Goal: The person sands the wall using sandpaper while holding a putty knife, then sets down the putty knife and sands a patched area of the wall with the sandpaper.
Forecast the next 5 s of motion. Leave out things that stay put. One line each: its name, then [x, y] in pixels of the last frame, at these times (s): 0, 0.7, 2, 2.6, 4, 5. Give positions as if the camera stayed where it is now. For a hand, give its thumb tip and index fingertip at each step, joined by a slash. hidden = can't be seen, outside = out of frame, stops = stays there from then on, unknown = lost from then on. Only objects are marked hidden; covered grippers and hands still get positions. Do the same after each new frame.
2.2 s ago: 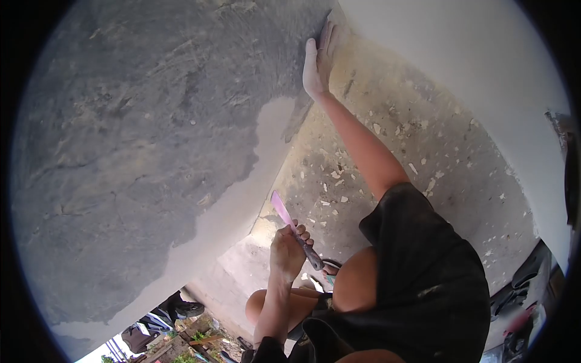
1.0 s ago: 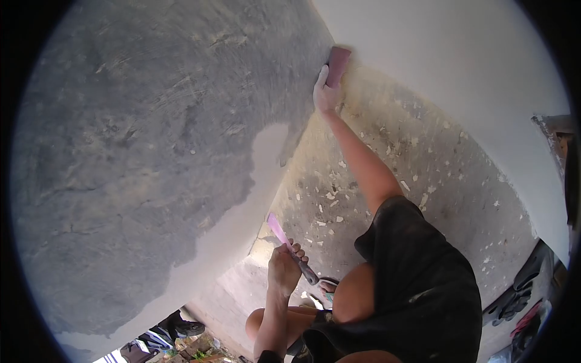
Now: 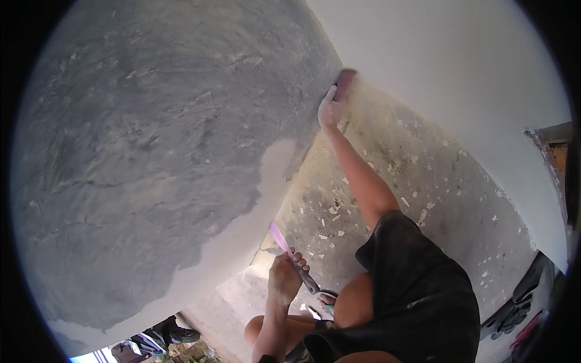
maroon folded sandpaper: [344, 84] [312, 36] [332, 66] [314, 51] [311, 22] [320, 27]
putty knife with pink blade: [293, 259] [295, 258] [293, 261] [289, 270] [290, 270] [288, 274]
left hand: [286, 253]/[293, 251] [288, 254]/[295, 251] [285, 257]/[293, 254] [281, 266]/[288, 263] [283, 267]/[290, 264] [279, 271]/[287, 267]
right hand: [328, 81]/[335, 74] [309, 48]/[314, 22] [321, 69]/[330, 47] [305, 60]/[309, 33] [306, 26]/[300, 4] [313, 27]/[302, 5]

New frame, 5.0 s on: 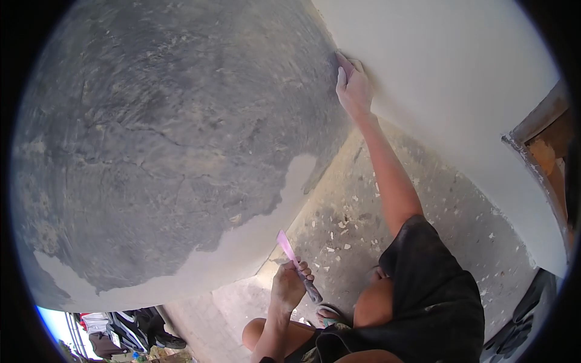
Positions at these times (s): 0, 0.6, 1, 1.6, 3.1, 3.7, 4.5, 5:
maroon folded sandpaper: [345, 65] [331, 42] [335, 47] [345, 65] [361, 128] [360, 111] [358, 126] [358, 126]
right hand: [340, 65]/[334, 48] [331, 52]/[325, 35] [336, 54]/[329, 36] [341, 68]/[335, 50] [364, 119]/[364, 119] [357, 106]/[360, 105] [362, 115]/[362, 115] [361, 116]/[362, 114]

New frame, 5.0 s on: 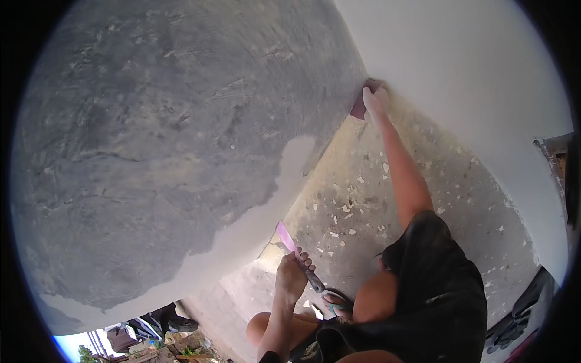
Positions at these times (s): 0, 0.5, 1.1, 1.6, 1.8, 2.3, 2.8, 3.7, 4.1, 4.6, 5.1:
maroon folded sandpaper: [362, 98] [359, 96] [357, 91] [356, 84] [363, 99] [358, 93] [353, 86] [360, 87] [355, 85] [363, 81] [357, 81]
right hand: [365, 87]/[367, 84] [365, 84]/[368, 85] [362, 79]/[362, 78] [359, 75]/[360, 75] [365, 80]/[368, 83] [362, 78]/[366, 79] [356, 74]/[360, 76] [360, 73]/[361, 75] [355, 76]/[357, 74] [357, 74]/[358, 74] [357, 79]/[360, 78]

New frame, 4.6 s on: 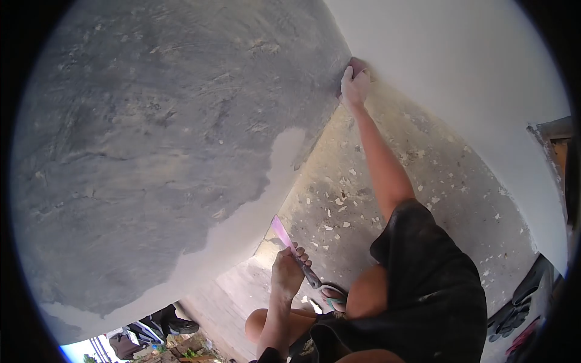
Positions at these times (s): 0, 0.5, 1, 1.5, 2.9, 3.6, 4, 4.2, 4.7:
maroon folded sandpaper: [352, 73] [346, 72] [338, 79] [347, 80] [343, 78] [343, 69] [347, 83] [340, 75] [352, 82]

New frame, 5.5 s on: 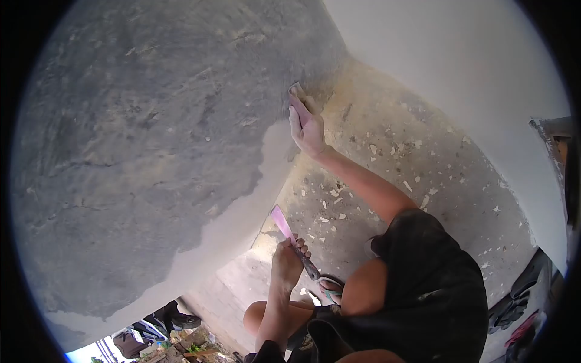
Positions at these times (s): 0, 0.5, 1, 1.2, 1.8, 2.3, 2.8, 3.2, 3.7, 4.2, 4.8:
maroon folded sandpaper: [300, 107] [321, 96] [288, 117] [312, 98] [314, 105] [334, 85] [332, 89] [326, 100] [321, 118] [306, 141] [302, 145]
right hand: [297, 101]/[297, 86] [306, 106]/[303, 90] [286, 117]/[280, 100] [303, 103]/[305, 86] [316, 99]/[316, 96] [332, 80]/[330, 84] [332, 84]/[329, 85] [326, 97]/[322, 103] [316, 118]/[314, 119] [308, 129]/[306, 127] [300, 142]/[300, 136]

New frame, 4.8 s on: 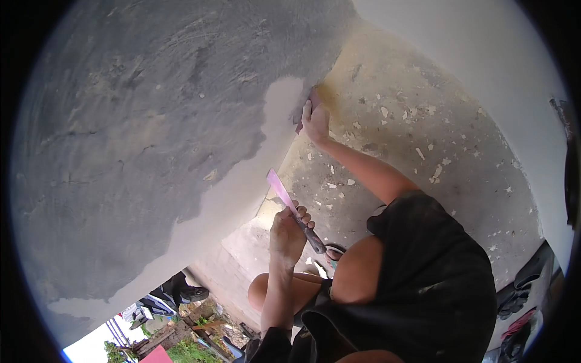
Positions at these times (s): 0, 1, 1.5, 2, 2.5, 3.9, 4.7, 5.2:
maroon folded sandpaper: [308, 106] [310, 190] [293, 186] [293, 187] [297, 184] [304, 184] [307, 185] [309, 184]
putty knife with pink blade: [296, 213] [299, 202] [313, 192] [318, 132] [319, 121] [321, 114] [316, 114] [318, 121]
left hand: [288, 210]/[295, 205] [297, 201]/[307, 196] [312, 204]/[311, 187] [317, 209]/[304, 191] [319, 209]/[306, 191] [326, 211]/[315, 191] stops
right hand: [306, 103]/[306, 96] [320, 164]/[322, 156] [305, 188]/[302, 169] [308, 113]/[310, 101] [313, 100]/[313, 89] [316, 93]/[312, 88] [316, 98]/[321, 83] [316, 104]/[322, 86]

